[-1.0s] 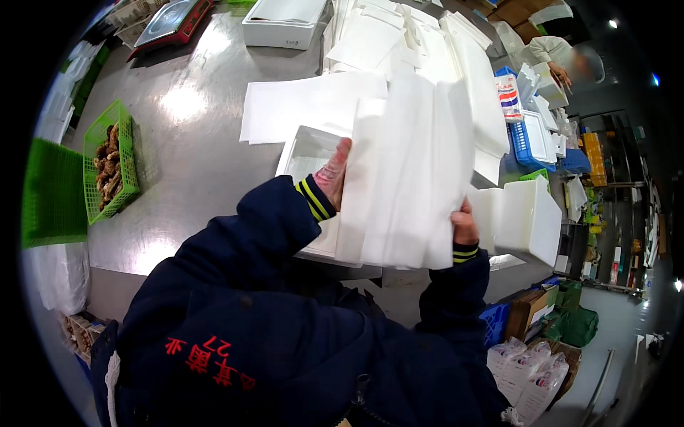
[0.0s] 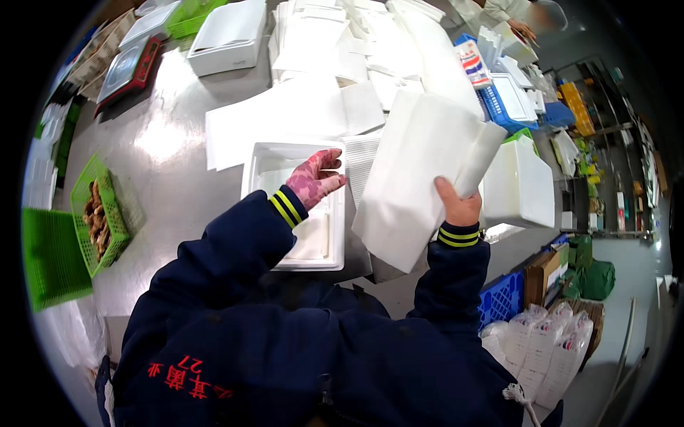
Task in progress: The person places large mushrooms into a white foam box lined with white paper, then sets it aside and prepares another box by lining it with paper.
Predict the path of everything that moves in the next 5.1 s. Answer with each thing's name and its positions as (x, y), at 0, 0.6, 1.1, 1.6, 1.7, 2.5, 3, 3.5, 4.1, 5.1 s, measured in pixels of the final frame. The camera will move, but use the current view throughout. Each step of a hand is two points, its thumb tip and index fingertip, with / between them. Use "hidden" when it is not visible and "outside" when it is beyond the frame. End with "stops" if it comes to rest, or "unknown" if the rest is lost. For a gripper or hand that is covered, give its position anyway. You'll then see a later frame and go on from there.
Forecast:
stack of white paper sheets: (419, 176) (356, 199) stops
white paper liner sheet: hidden (374, 199) (364, 195) (370, 200) (370, 201) (509, 177) (459, 168) (387, 197) (304, 235) (297, 255)
left hand: (346, 180)/(345, 156) (372, 191)/(376, 182) (367, 195)/(364, 180) (365, 191)/(365, 177) (365, 192)/(365, 177) (409, 186)/(395, 167) (439, 178)/(451, 162) (387, 222)/(397, 213) (276, 240)/(286, 219) (273, 263)/(289, 249)
right hand: (435, 181)/(442, 165) (371, 212)/(395, 178) (366, 208)/(377, 187) (364, 211)/(372, 187) (368, 207)/(370, 191) (605, 190)/(590, 160) (528, 170)/(512, 157) (430, 184)/(385, 168) (331, 253)/(319, 233) (313, 268)/(306, 251)

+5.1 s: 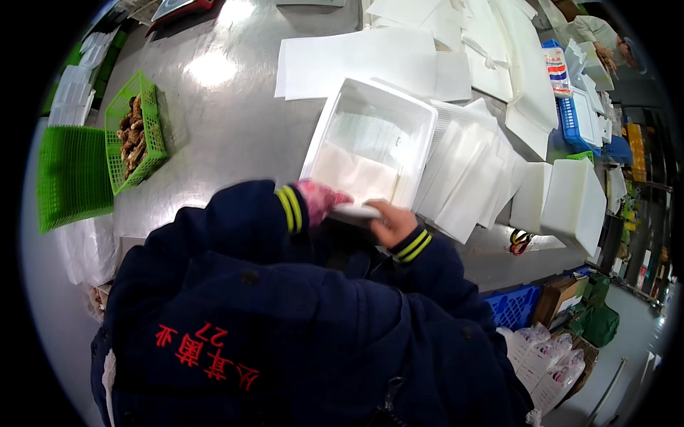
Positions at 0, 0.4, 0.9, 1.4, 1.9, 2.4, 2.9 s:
white paper liner sheet: (357, 207) (370, 180) (372, 163) (363, 168) (363, 170) (362, 169) (360, 175)
left hand: (328, 211)/(349, 199) (343, 193)/(364, 167) (353, 178)/(368, 119) (321, 197)/(334, 184) (345, 183)/(347, 175) (351, 165)/(352, 157) (348, 162)/(346, 160)
right hand: (371, 225)/(367, 205) (369, 178)/(377, 169) (388, 162)/(391, 148) (369, 209)/(361, 199) (359, 200)/(362, 191) (368, 189)/(365, 165) (369, 179)/(371, 169)

